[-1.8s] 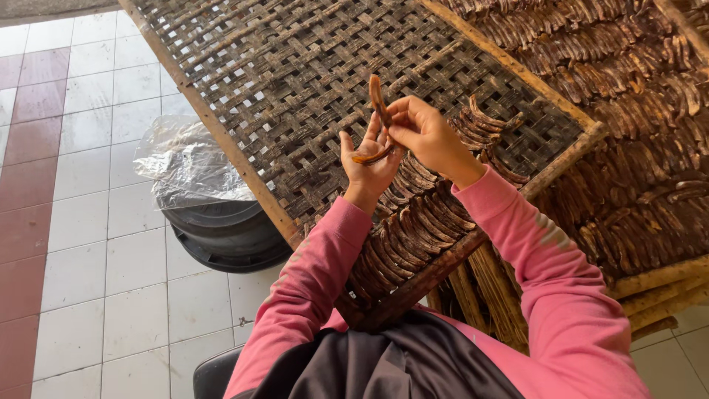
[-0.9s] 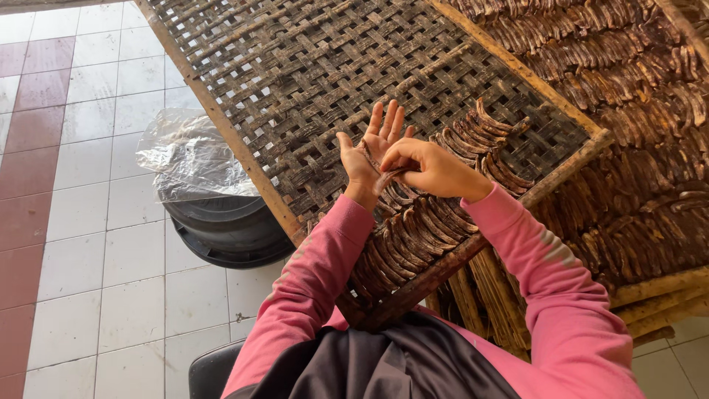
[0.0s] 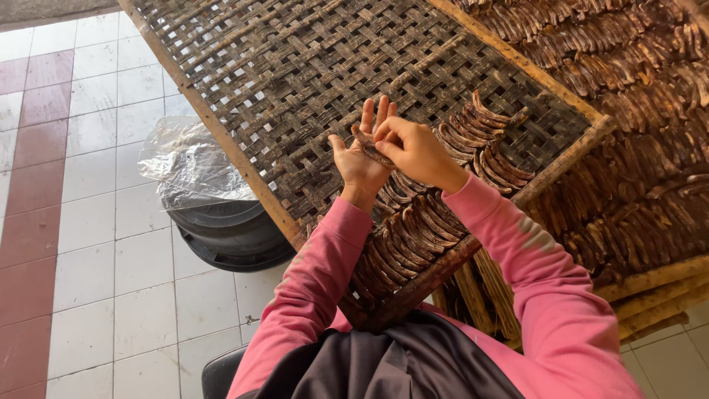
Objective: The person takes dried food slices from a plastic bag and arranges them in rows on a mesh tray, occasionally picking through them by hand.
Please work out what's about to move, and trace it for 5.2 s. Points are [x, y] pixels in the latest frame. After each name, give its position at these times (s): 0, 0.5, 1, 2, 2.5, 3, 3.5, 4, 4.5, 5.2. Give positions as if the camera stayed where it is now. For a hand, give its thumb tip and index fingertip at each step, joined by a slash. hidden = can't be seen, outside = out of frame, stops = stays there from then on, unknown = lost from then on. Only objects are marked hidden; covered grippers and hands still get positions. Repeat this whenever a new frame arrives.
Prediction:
bunch of dried banana slices: [373, 152] [367, 147] [353, 165] [367, 170] [368, 171] [369, 171] [369, 172] [369, 167] [364, 159] [353, 160]
left hand: [327, 136]/[369, 100] [326, 136]/[368, 106] [327, 139]/[369, 105] [327, 135]/[371, 101] [331, 134]/[374, 102] [331, 134]/[374, 103] [331, 132]/[377, 102] [329, 134]/[377, 102] [317, 133]/[361, 96] [300, 138]/[346, 97]
right hand: [378, 143]/[379, 139] [373, 159]/[379, 151] [352, 174]/[364, 158] [417, 112]/[420, 112] [480, 116]/[489, 109] [473, 122]/[479, 114] [429, 119]/[421, 113] [381, 151]/[378, 144] [396, 128]/[401, 121] [382, 127]/[385, 124]

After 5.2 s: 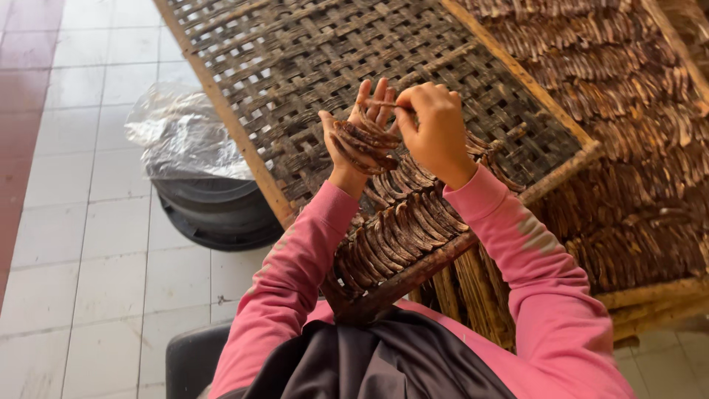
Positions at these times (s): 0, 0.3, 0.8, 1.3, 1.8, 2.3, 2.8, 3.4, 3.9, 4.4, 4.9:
bunch of dried banana slices: [363, 142] [305, 193] [231, 367] outside outside outside outside outside outside outside hidden
left hand: [316, 112]/[367, 80] [251, 172]/[292, 126] [191, 347]/[198, 306] outside outside outside outside outside outside outside outside
right hand: [399, 110]/[403, 107] [320, 184]/[321, 178] outside outside outside outside outside outside outside outside outside

